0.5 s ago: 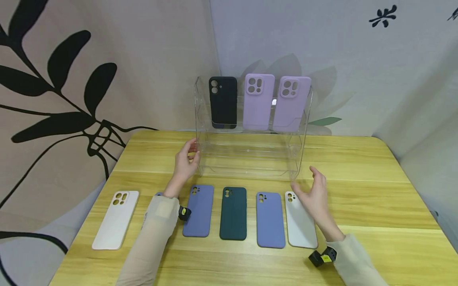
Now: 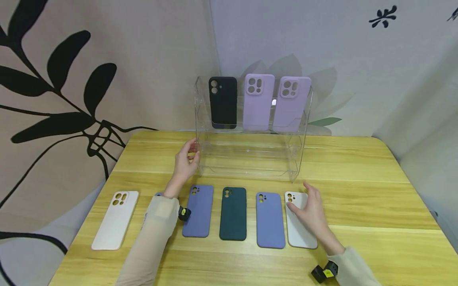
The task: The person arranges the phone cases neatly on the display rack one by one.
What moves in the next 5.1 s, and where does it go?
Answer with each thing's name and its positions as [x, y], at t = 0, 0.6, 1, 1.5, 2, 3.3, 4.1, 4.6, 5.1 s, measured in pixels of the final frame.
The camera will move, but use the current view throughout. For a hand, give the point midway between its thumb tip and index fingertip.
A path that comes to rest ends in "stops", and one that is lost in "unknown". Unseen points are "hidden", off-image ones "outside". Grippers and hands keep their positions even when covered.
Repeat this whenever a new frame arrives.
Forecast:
white phone case with small camera holes: [301, 220] [301, 220] [302, 220] [304, 222] [305, 211] [271, 154] [233, 124] [226, 120] [222, 123]
right hand: [293, 193] [291, 197] [293, 198] [293, 197] [296, 187] [263, 133] [227, 105] [219, 102] [213, 108]

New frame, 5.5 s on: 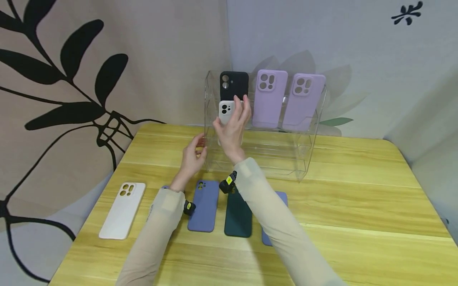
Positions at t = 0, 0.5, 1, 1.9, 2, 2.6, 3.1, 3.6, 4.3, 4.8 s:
right hand: [222, 107] [221, 110] [222, 111] [238, 123] [240, 126] [254, 149] [261, 174] [265, 190] [263, 197] [263, 198]

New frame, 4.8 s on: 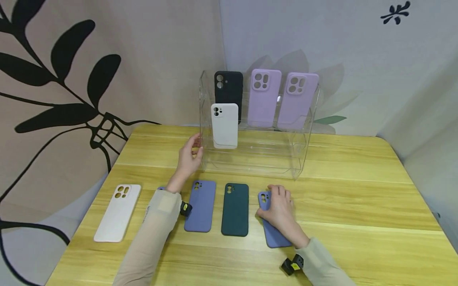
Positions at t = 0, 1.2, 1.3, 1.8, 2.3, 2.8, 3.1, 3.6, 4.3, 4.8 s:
blue phone case: [275, 219] [276, 195] [276, 193] [270, 179] [261, 157] [262, 132] [262, 121] [260, 122] [258, 127] [259, 127]
right hand: [259, 197] [264, 175] [264, 173] [257, 158] [250, 137] [253, 113] [255, 102] [252, 105] [249, 113] [252, 114]

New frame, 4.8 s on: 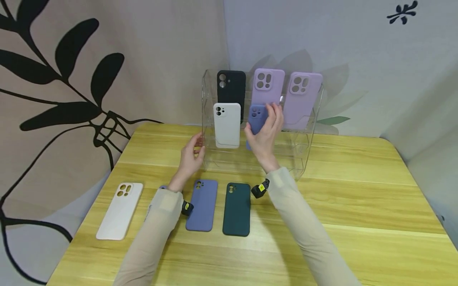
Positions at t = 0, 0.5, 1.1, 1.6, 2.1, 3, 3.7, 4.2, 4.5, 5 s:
left hand: [200, 140] [200, 140] [200, 140] [200, 140] [199, 141] [174, 155] [137, 176] [131, 185] [128, 188] [127, 188]
right hand: [254, 114] [267, 124] [294, 137] [306, 146] stops

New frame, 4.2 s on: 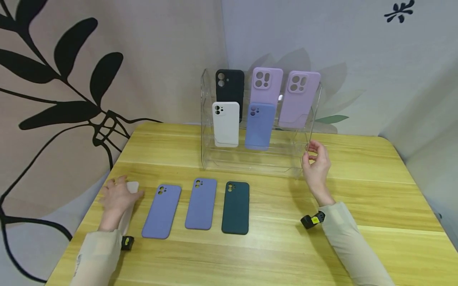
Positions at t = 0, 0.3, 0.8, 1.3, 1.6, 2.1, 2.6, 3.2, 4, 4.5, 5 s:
cream phone case with large camera holes: [119, 210] [119, 210] [119, 209] [126, 203] [132, 198] [147, 186] [162, 176] [183, 169] [220, 160] [259, 143] [289, 124]
left hand: [130, 184] [127, 187] [126, 187] [130, 181] [136, 175] [149, 163] [163, 152] [186, 145] [223, 137] [261, 120] [289, 103]

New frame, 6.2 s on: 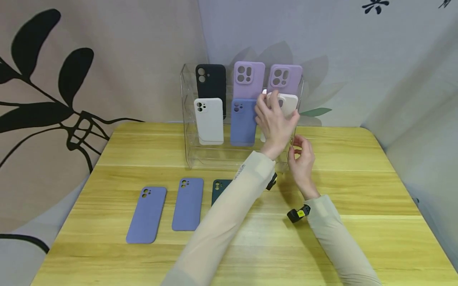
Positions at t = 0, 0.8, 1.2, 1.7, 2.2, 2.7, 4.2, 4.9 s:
left hand: [282, 101] [282, 105] [281, 105] [283, 103] [269, 106] [246, 116] [156, 164] [153, 183]

